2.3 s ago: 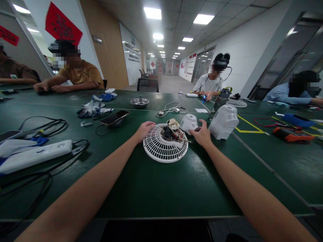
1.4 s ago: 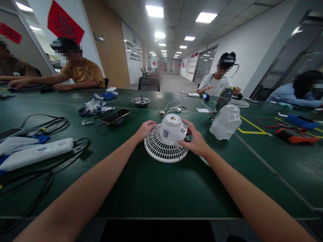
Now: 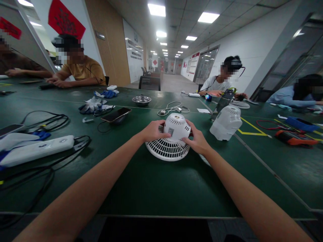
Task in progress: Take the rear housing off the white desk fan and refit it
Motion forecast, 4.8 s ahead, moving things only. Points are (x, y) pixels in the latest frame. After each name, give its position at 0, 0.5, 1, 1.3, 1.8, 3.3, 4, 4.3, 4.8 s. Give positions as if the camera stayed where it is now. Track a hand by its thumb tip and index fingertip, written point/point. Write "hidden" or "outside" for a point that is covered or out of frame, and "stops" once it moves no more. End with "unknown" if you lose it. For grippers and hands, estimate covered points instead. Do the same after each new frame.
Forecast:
left hand: (170, 136)/(171, 125) (170, 136)/(171, 124) (167, 133)/(170, 118) (172, 142)/(171, 113) (173, 141)/(173, 116) (162, 126)/(161, 113) (157, 122)/(158, 125) (156, 123)/(158, 124) (155, 121)/(152, 131)
right hand: (182, 138)/(184, 119) (178, 137)/(183, 120) (182, 136)/(186, 119) (182, 140)/(184, 118) (183, 141)/(183, 118) (190, 134)/(187, 121) (178, 131)/(181, 114) (179, 130)/(183, 114) (178, 138)/(188, 117)

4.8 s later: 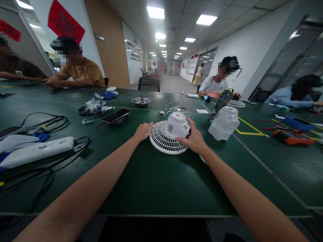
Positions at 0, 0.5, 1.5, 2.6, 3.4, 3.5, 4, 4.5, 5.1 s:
white fan grille with motor: (169, 137) (176, 124) (171, 129) (168, 128) stops
white vented rear housing: (178, 126) (186, 124) (202, 120) (200, 129) (215, 112) (218, 112) (230, 113) stops
translucent white plastic cover: (224, 123) (224, 123) (224, 123) (229, 120) (210, 120) (212, 120) (224, 120) (226, 120) (223, 121)
left hand: (154, 122)/(152, 132) (155, 118)/(159, 120) (161, 128)/(159, 128) (158, 127)/(157, 128) stops

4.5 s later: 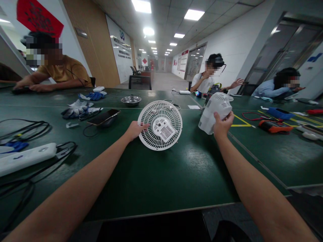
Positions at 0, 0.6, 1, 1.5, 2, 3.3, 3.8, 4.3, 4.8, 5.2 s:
white fan grille with motor: (160, 126) (160, 125) (161, 126) (160, 125) (161, 125) (161, 126) (160, 125) (162, 120) (162, 122) (156, 134)
white vented rear housing: (221, 106) (219, 107) (222, 106) (225, 101) (188, 119) (179, 119) stops
left hand: (149, 125)/(149, 126) (149, 125)/(149, 126) (149, 125)/(149, 126) (149, 125)/(148, 126) (150, 125)/(149, 126) (150, 125)/(149, 126) (150, 125)/(148, 127) (139, 113)/(147, 125) (132, 113)/(146, 123) (143, 119)/(149, 125)
right hand: (215, 113)/(228, 109) (211, 114)/(225, 109) (214, 113)/(230, 108) (217, 112)/(237, 105) (185, 124)/(193, 117) (187, 138)/(188, 140) (172, 127)/(164, 134) (176, 124)/(173, 126) (176, 123)/(181, 128) (168, 134)/(177, 132)

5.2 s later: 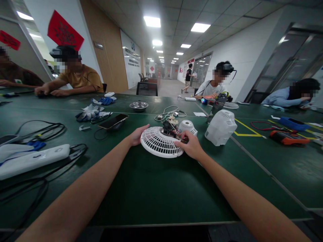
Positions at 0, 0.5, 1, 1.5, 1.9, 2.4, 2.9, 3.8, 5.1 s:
white fan grille with motor: (163, 141) (162, 142) (162, 143) (162, 143) (162, 143) (163, 143) (163, 147) (163, 147) (170, 145)
white vented rear housing: (187, 128) (187, 128) (187, 130) (187, 127) (169, 128) (170, 132) (171, 135) (169, 135) (175, 138)
left hand: (150, 125)/(156, 131) (152, 131)/(154, 131) (154, 129)/(152, 127) (154, 129)/(153, 127) (154, 129)/(153, 127) (160, 136)/(164, 129) (165, 140)/(165, 133) (165, 144)/(166, 132) (169, 149)/(169, 123)
right hand: (175, 142)/(183, 140) (175, 144)/(180, 138) (189, 137)/(195, 126) (197, 125)/(190, 128) (175, 138)/(180, 123) (175, 141)/(179, 123) (175, 143)/(178, 124) (175, 143)/(178, 125) (178, 148)/(177, 126)

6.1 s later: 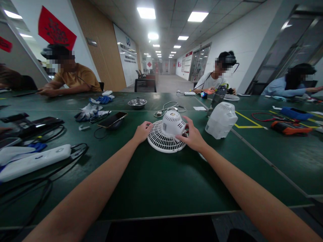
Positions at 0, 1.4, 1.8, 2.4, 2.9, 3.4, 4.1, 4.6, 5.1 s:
white fan grille with motor: (167, 136) (167, 137) (167, 137) (167, 137) (167, 137) (167, 137) (167, 137) (168, 125) (169, 130)
white vented rear housing: (174, 124) (174, 124) (174, 124) (174, 125) (174, 125) (174, 125) (174, 125) (183, 119) (191, 123)
left hand: (153, 124)/(153, 125) (152, 124)/(153, 125) (153, 125)/(153, 125) (152, 124)/(153, 125) (153, 125)/(153, 125) (152, 125)/(153, 125) (153, 125)/(153, 125) (153, 119)/(157, 121) (160, 127)/(158, 128)
right hand: (177, 135)/(183, 117) (176, 139)/(182, 118) (176, 138)/(182, 118) (176, 139)/(182, 118) (176, 139)/(182, 118) (176, 138)/(182, 118) (176, 138)/(182, 118) (182, 127)/(179, 121) (183, 126)/(184, 119)

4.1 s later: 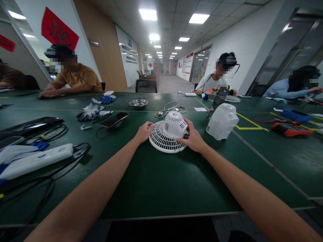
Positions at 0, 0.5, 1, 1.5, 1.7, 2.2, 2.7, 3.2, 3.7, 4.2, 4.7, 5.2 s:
white fan grille with motor: (168, 137) (170, 125) (170, 131) stops
white vented rear housing: (175, 125) (184, 120) (192, 124) (199, 127) (199, 127) (199, 127) hidden hidden hidden (230, 102) (193, 123) (194, 130)
translucent white plastic cover: (223, 122) (223, 122) (223, 122) (223, 122) (224, 121) (223, 115) (205, 115) (223, 115) (225, 116) (221, 119) stops
left hand: (154, 125)/(155, 125) (154, 119)/(158, 121) (161, 128)/(159, 128) stops
right hand: (177, 139)/(184, 119) (184, 128)/(181, 122) (185, 126)/(185, 120) (207, 122)/(213, 112) (220, 121)/(238, 113) (213, 123)/(226, 121) (199, 123)/(212, 119) (218, 121)/(233, 118) (225, 115)/(239, 112) (223, 114)/(244, 107) (190, 131)/(198, 125) (213, 125)/(234, 119)

